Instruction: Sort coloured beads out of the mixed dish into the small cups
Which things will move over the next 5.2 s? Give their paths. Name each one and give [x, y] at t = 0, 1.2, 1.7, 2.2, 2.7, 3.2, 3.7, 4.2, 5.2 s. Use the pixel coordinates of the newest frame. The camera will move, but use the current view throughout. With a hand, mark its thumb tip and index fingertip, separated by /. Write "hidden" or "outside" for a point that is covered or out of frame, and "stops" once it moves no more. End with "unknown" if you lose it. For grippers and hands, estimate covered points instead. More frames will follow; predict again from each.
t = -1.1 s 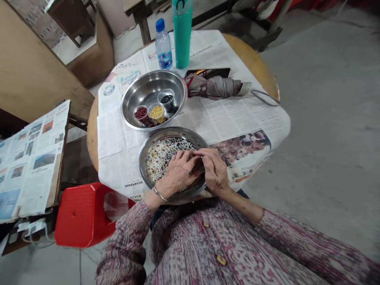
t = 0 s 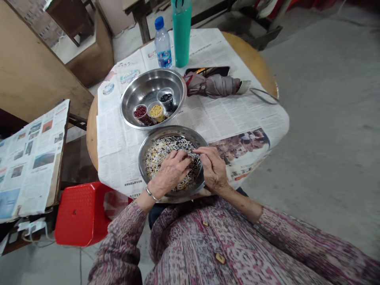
left hand: [190, 168]/[192, 163] [170, 167]/[172, 167] [185, 164]/[190, 164] [165, 152]/[172, 152] [193, 162]/[194, 160] [165, 153]/[167, 153] [179, 156]/[179, 158] [180, 150]/[183, 144] [173, 152]/[175, 149]

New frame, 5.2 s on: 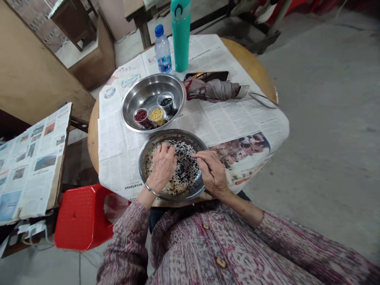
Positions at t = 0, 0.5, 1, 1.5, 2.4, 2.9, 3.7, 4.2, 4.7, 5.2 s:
mixed coloured beads: [176, 167] [176, 166] [171, 164] stops
left hand: [172, 155]/[175, 153] [164, 156]/[165, 155] [183, 160]/[190, 156] [182, 176]/[190, 167] [200, 177]/[202, 180] [202, 174]/[201, 184] [192, 168]/[193, 167] [182, 162]/[186, 159] [186, 171]/[183, 156] [175, 157]/[182, 156]

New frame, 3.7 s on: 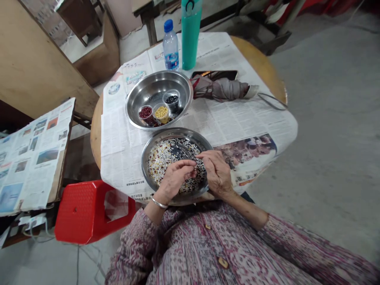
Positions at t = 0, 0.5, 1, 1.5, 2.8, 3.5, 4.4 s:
left hand: [196, 167]/[196, 165] [186, 160]/[190, 158] [190, 170]/[187, 155] [179, 155]/[187, 154] [177, 156]/[186, 151] [187, 169]/[191, 170] [168, 159]/[163, 162]

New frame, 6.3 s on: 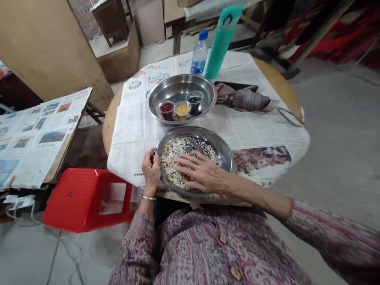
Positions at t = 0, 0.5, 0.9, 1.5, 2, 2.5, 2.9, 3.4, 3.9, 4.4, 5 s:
right hand: [183, 183]/[174, 171] [177, 162]/[175, 158] [189, 170]/[184, 171] [173, 149]/[174, 145] [185, 182]/[177, 176] [188, 147]/[184, 146] [168, 173]/[164, 168] [202, 177]/[197, 181] [191, 144]/[185, 142] [173, 172]/[170, 175] [194, 174]/[190, 174]

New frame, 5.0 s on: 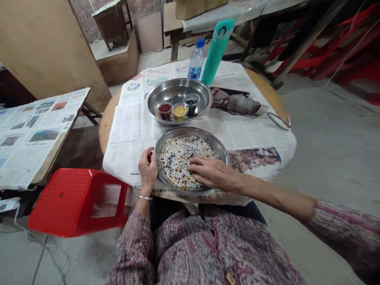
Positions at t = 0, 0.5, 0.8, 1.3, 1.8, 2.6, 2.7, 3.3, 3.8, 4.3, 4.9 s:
right hand: [191, 174]/[187, 173] [181, 150]/[173, 151] [165, 165]/[162, 160] [190, 147]/[186, 145] [184, 164]/[180, 165] [183, 163]/[176, 164] [186, 155]/[178, 157] [186, 173]/[179, 175] [176, 170]/[172, 172] [167, 157]/[165, 150] [187, 150]/[185, 148]

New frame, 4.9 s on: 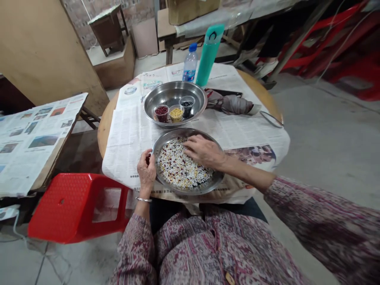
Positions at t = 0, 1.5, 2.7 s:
right hand: [185, 151]/[182, 149] [168, 167]/[165, 170] [192, 151]/[189, 151]

